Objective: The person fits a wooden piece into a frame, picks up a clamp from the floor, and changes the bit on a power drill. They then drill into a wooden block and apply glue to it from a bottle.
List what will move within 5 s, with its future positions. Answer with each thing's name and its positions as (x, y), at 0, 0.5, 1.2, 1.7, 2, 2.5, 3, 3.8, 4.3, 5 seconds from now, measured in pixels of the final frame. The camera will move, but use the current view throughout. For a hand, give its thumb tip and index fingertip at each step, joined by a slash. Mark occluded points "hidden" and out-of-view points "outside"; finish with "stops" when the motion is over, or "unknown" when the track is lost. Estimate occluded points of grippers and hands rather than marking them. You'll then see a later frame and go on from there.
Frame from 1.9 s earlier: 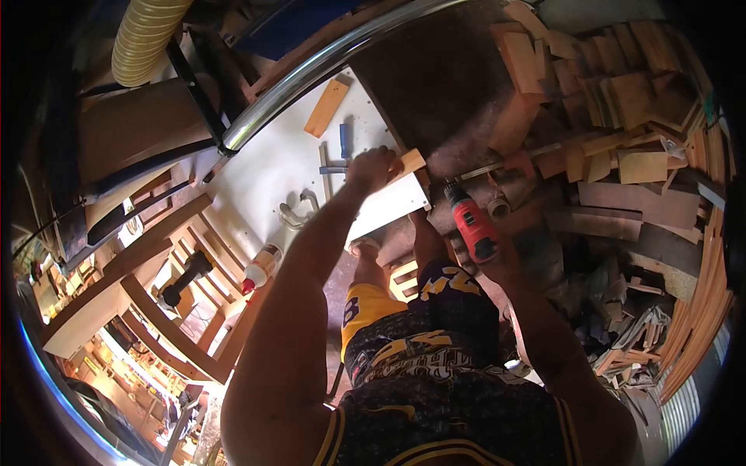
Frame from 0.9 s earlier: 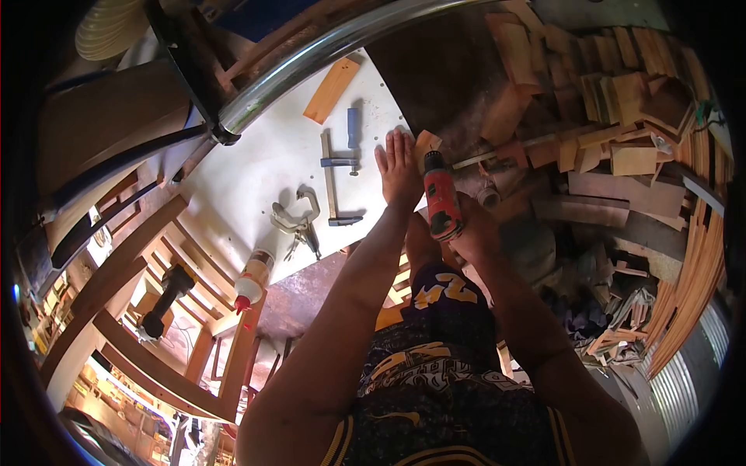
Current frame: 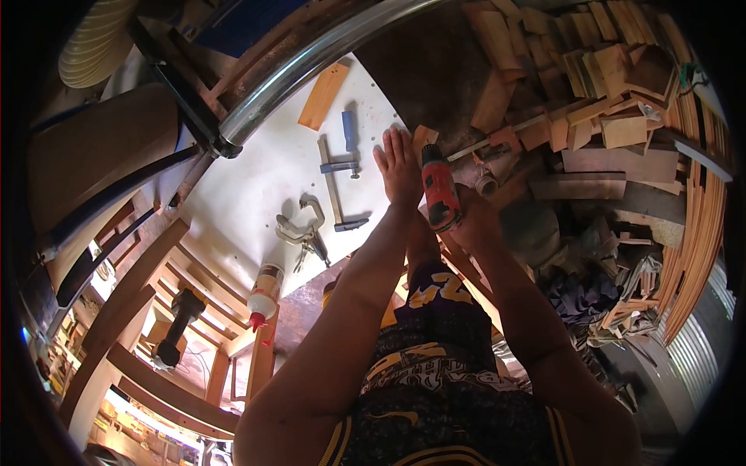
red and black cordless drill: (438, 191) (439, 188) (439, 186) (440, 185) (440, 184) (441, 180) (440, 177) (440, 189) (509, 186) (264, 156)
small wooden block with mitred ends: (421, 141) (421, 141) (421, 139) (420, 138) (420, 136) (419, 137) (417, 141) (424, 145) (393, 224) (314, 374)
left hand: (416, 158)/(399, 131) (419, 162)/(400, 134) (424, 163)/(406, 136) (424, 163)/(406, 135) (422, 161)/(406, 134) (423, 163)/(407, 136) (423, 164)/(406, 136) (414, 163)/(405, 137) (391, 220)/(407, 213) (327, 390)/(311, 374)
right hand: (442, 211)/(452, 191) (439, 212)/(454, 192) (443, 204)/(459, 190) (446, 205)/(460, 188) (445, 201)/(460, 186) (443, 194)/(458, 180) (446, 194)/(456, 176) (458, 210)/(468, 195) (515, 211)/(501, 199) (254, 190)/(254, 178)

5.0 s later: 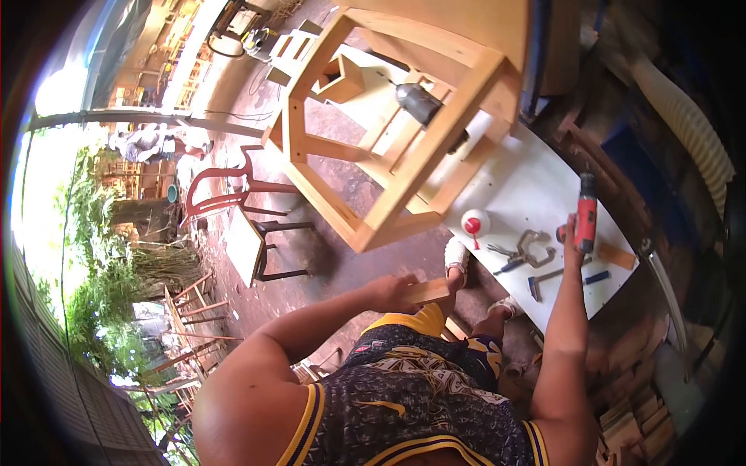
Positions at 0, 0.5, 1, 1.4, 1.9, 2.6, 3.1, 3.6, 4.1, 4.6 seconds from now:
red and black cordless drill: (585, 221) (564, 209) (564, 204) (550, 217) stops
small wooden block with mitred ends: (427, 291) (331, 272) (318, 282) (306, 232) (359, 190) stops
left hand: (418, 311)/(415, 284) (330, 283)/(326, 267) (317, 305)/(305, 286) (287, 256)/(281, 221) (295, 177)/(296, 149) (335, 198)/(355, 185) (329, 201)/(353, 187) (322, 203)/(353, 188) (329, 190)/(346, 188) (323, 198)/(343, 190)
right hand: (568, 218)/(570, 213) (553, 223)/(558, 220) (556, 210)/(556, 214) (489, 196)/(489, 179) (362, 208)/(380, 185) (350, 208)/(377, 190) (391, 192)/(395, 176) (391, 194)/(393, 178) (388, 191)/(391, 181) (390, 192)/(405, 183)

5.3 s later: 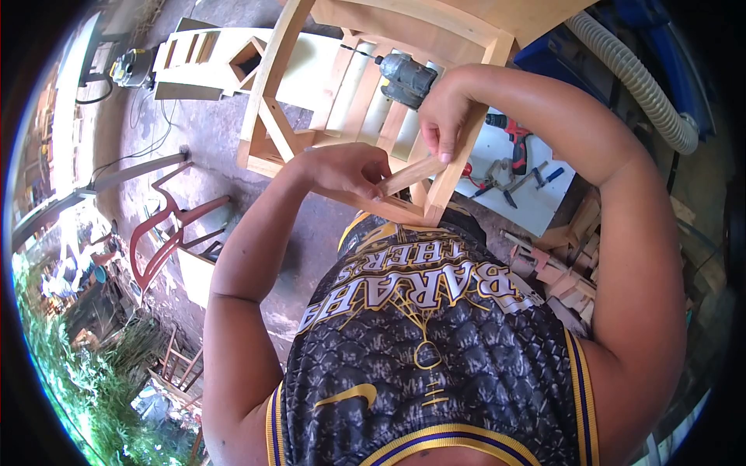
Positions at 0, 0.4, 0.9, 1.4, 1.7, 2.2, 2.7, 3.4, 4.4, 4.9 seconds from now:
small wooden block with mitred ends: (411, 175) (410, 176) (403, 137) (398, 145) (394, 145) (388, 138) (408, 176) stops
left hand: (378, 200)/(384, 180) (377, 199)/(383, 177) (396, 169)/(392, 162) (393, 174)/(399, 160) (391, 166)/(390, 154) (387, 143)/(384, 126) (400, 190)/(395, 173) (372, 205)/(376, 178) (376, 208)/(379, 183) (381, 213)/(379, 190)
right hand: (450, 168)/(448, 154) (447, 167)/(446, 156) (405, 102)/(427, 130) (425, 130)/(438, 143) (400, 131)/(415, 132) (430, 55)/(414, 61) (440, 176)/(427, 163) (453, 174)/(436, 163) (454, 171)/(430, 159) (455, 174)/(428, 161)

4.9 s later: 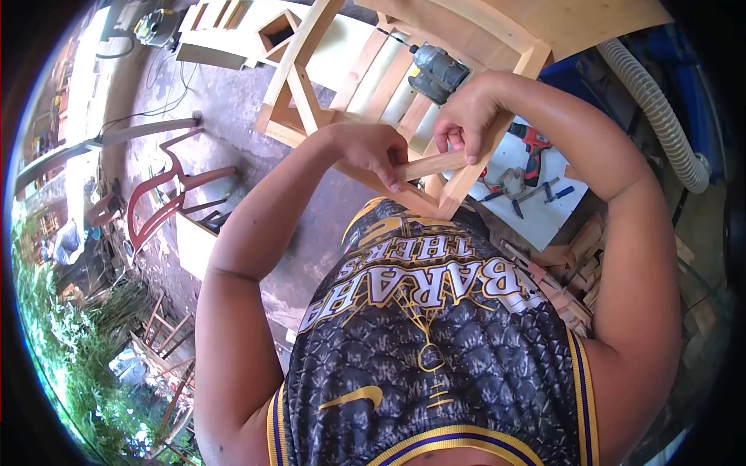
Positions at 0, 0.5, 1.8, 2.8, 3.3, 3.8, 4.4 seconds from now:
small wooden block with mitred ends: (429, 167) (425, 163) (421, 164) (439, 160) (450, 123) (353, 121) (355, 127)
white glue bottle with red cap: (483, 174) (483, 174) (483, 174) (483, 174) (483, 174) (433, 151) (488, 179)
left hand: (396, 193)/(396, 172) (398, 186)/(395, 165) (413, 154)/(409, 153) (407, 178)/(405, 158) (437, 123)/(441, 112) (333, 119)/(360, 120) (344, 134)/(358, 124)
right hand: (476, 166)/(449, 150) (467, 175)/(438, 153) (466, 173)/(453, 157) (470, 170)/(460, 147) (547, 112)/(535, 107) (427, 168)/(440, 132) (493, 181)/(465, 150)

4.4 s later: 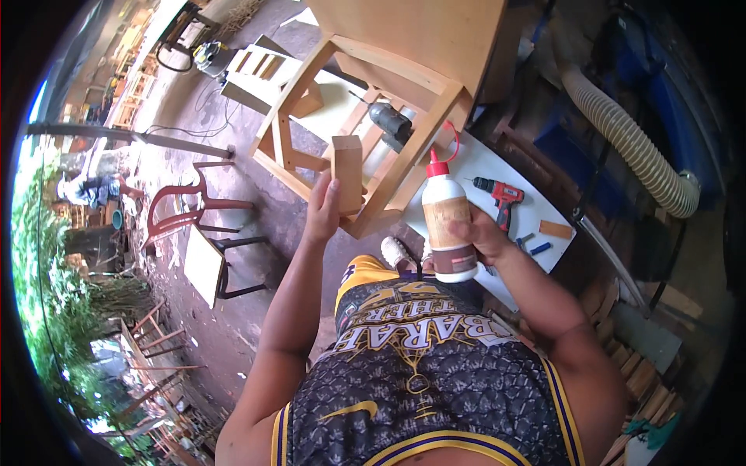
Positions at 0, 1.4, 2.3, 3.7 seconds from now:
small wooden block with mitred ends: (346, 175) (271, 124) (328, 165) (302, 194)
white glue bottle with red cap: (449, 224) (291, 125) (224, 140) (159, 192)
left hand: (335, 178)/(351, 173) (251, 126)/(283, 109) (305, 159)/(343, 165) (267, 184)/(324, 183)
right hand: (452, 225)/(437, 202) (341, 151)/(307, 118) (394, 171)/(455, 21) (287, 218)/(337, 40)

